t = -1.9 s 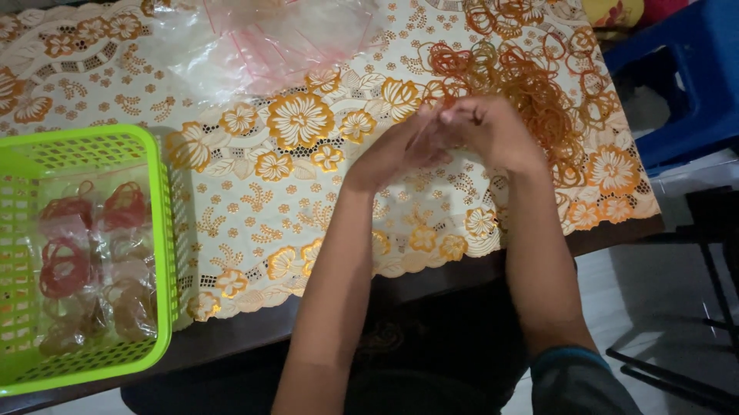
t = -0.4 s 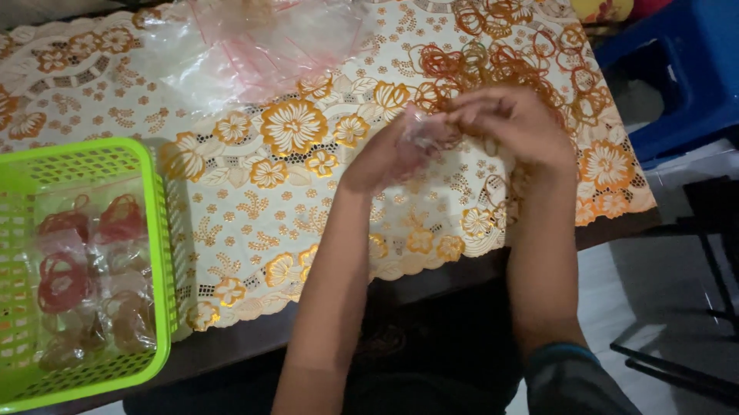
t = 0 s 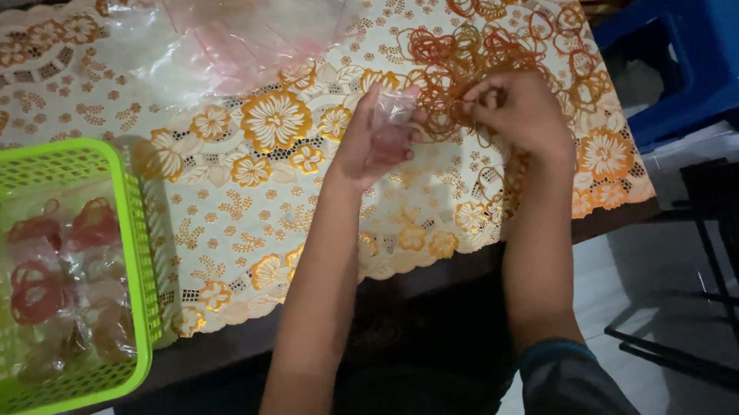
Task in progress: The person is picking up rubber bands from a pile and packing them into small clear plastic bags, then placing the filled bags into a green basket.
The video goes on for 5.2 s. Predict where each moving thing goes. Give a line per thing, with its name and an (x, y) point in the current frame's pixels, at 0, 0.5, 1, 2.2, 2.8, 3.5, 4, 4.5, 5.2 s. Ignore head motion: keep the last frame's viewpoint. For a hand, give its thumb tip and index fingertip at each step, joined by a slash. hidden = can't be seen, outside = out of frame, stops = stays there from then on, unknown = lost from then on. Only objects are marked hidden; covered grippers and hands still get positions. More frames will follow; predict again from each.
small clear zip bag of red rubber bands: (391, 126) (393, 125) (394, 128) (394, 128) (361, 115) (361, 114) (362, 119) (370, 128) (367, 125)
left hand: (376, 85)/(421, 88) (381, 85)/(424, 89) (382, 85)/(424, 92) (382, 85)/(424, 89) (335, 72)/(384, 67) (337, 74)/(383, 68) (337, 76)/(383, 68) (348, 95)/(403, 73) (338, 93)/(396, 67)
right hand: (465, 109)/(466, 104) (467, 102)/(460, 100) (447, 126)/(444, 111) (430, 129)/(432, 135) (417, 101)/(418, 109) (417, 118)/(412, 125) (407, 103)/(411, 108) (422, 100)/(423, 115) (447, 77)/(427, 81)

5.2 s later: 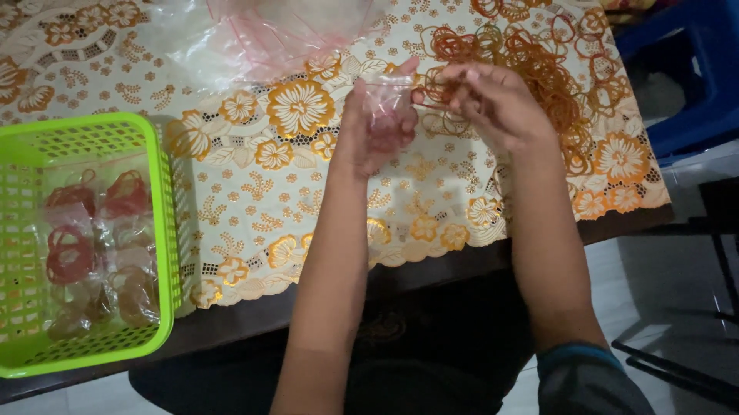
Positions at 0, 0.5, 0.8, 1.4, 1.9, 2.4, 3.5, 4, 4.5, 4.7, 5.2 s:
small clear zip bag of red rubber bands: (387, 113) (408, 129) (410, 132) (418, 145) (424, 155) (418, 150) (412, 127) stops
red rubber band: (435, 88) (451, 121) (458, 126) (436, 96) hidden hidden hidden hidden hidden hidden hidden
left hand: (362, 79)/(418, 59) (395, 86)/(453, 90) (406, 85)/(456, 103) (426, 109)/(442, 135) (444, 130)/(436, 165) (439, 122)/(444, 150) (408, 81)/(443, 92) stops
right hand: (467, 70)/(447, 74) (454, 138)/(448, 146) (474, 141)/(469, 146) (443, 109)/(434, 112) (441, 149)/(451, 169) (413, 170)/(440, 174) (454, 107)/(452, 106) (542, 38)/(539, 35) (477, 82)/(473, 66) (468, 97)/(463, 78) (476, 78)/(470, 61)

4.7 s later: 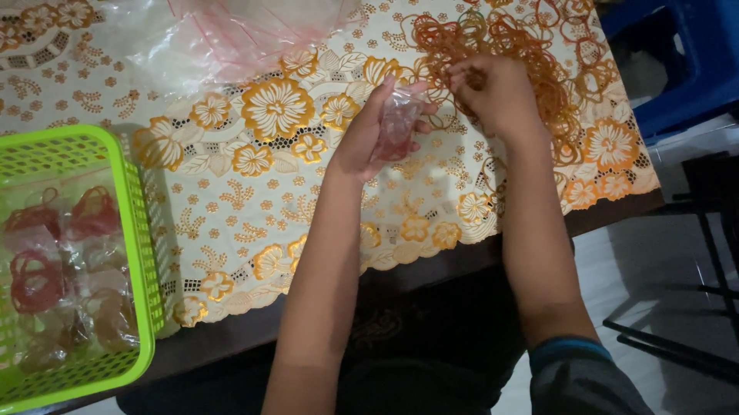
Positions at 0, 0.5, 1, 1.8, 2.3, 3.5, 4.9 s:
small clear zip bag of red rubber bands: (397, 124) (397, 124) (387, 116) (385, 118) (382, 121) (403, 135) (405, 139)
red rubber band: hidden (457, 71) (429, 86) (420, 90) (426, 87) (436, 78) hidden
left hand: (389, 78)/(428, 84) (389, 76)/(428, 82) (374, 74)/(417, 57) (365, 74)/(422, 61) (361, 72)/(415, 63) (404, 93)/(444, 104) (417, 104)/(426, 133)
right hand: (453, 91)/(448, 72) (461, 71)/(454, 53) (431, 89)/(431, 60) (428, 90)/(411, 70) (443, 81)/(439, 80) (433, 102)/(436, 99) (428, 133)/(416, 126)

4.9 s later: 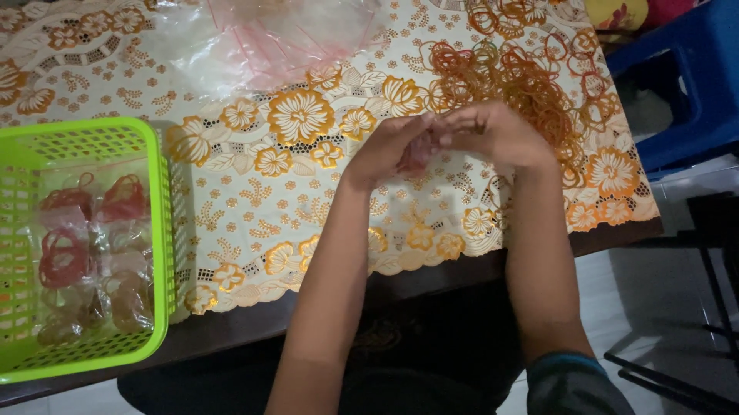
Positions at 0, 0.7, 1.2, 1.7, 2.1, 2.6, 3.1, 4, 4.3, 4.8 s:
small clear zip bag of red rubber bands: (419, 148) (418, 123) (413, 131) (411, 130) (412, 130) (412, 126) (413, 127) (414, 131) (415, 131) (421, 123)
left hand: (432, 116)/(439, 143) (414, 93)/(432, 107) (425, 113)/(423, 108) (421, 111)/(421, 105) (422, 112)/(420, 105) (419, 106)/(415, 98) (419, 105)/(414, 100) (425, 114)/(422, 107) (422, 118)/(420, 109) (409, 115)/(410, 105)
right hand: (441, 143)/(430, 136) (442, 111)/(446, 92) (434, 118)/(432, 114) (431, 114)/(430, 110) (434, 116)/(432, 112) (432, 109)/(433, 105) (433, 105)/(435, 104) (429, 110)/(428, 107) (429, 110)/(427, 105) (443, 106)/(444, 102)

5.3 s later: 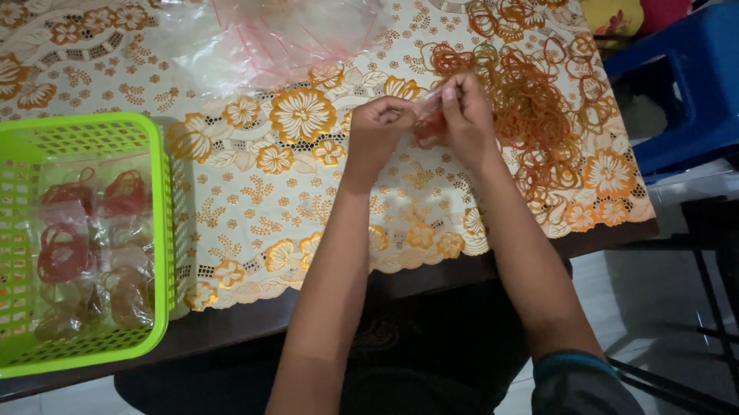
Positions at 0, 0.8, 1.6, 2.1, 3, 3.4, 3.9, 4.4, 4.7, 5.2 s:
small clear zip bag of red rubber bands: (430, 119) (409, 114) (432, 111) (441, 112) (424, 110) (419, 113) (400, 111) (179, 229) (92, 246) (103, 249)
left hand: (416, 113)/(420, 111) (402, 105)/(408, 105) (413, 111)/(416, 109) (438, 115)/(433, 128) (401, 94)/(402, 108) (408, 102)/(417, 102) (383, 114)/(372, 106) (107, 304)/(102, 293) (77, 294)/(45, 276) (99, 313)/(79, 288)
right hand: (448, 88)/(445, 98) (433, 92)/(430, 101) (452, 86)/(450, 93) (465, 80)/(457, 86) (451, 81)/(446, 89) (436, 88)/(437, 92) (432, 96)/(432, 98) (186, 205)/(194, 199) (68, 257)/(56, 246) (85, 311)/(70, 281)

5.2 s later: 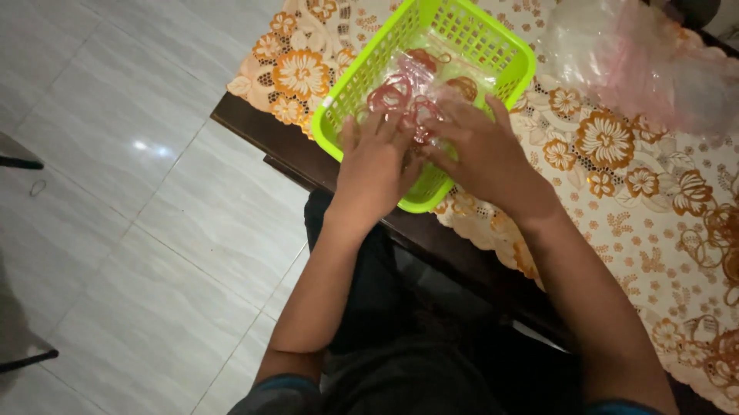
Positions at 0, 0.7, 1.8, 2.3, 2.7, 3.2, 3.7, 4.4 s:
empty small clear zip bag: hidden hidden (615, 100) (616, 107) (622, 122) (612, 127) (634, 128) (620, 133)
left hand: (421, 162)/(415, 133) (520, 194)/(540, 127) (607, 122)/(600, 116) (614, 117)/(621, 109) (619, 122)/(631, 113) (609, 122)/(617, 114) (631, 137)/(642, 102) (615, 129)/(619, 121)
right hand: (422, 154)/(421, 126) (507, 102)/(523, 69) (594, 124)/(611, 109) (594, 131)/(598, 122) (602, 144)/(603, 133) (606, 144)/(606, 144) (649, 138)/(640, 141) (614, 146)/(629, 140)

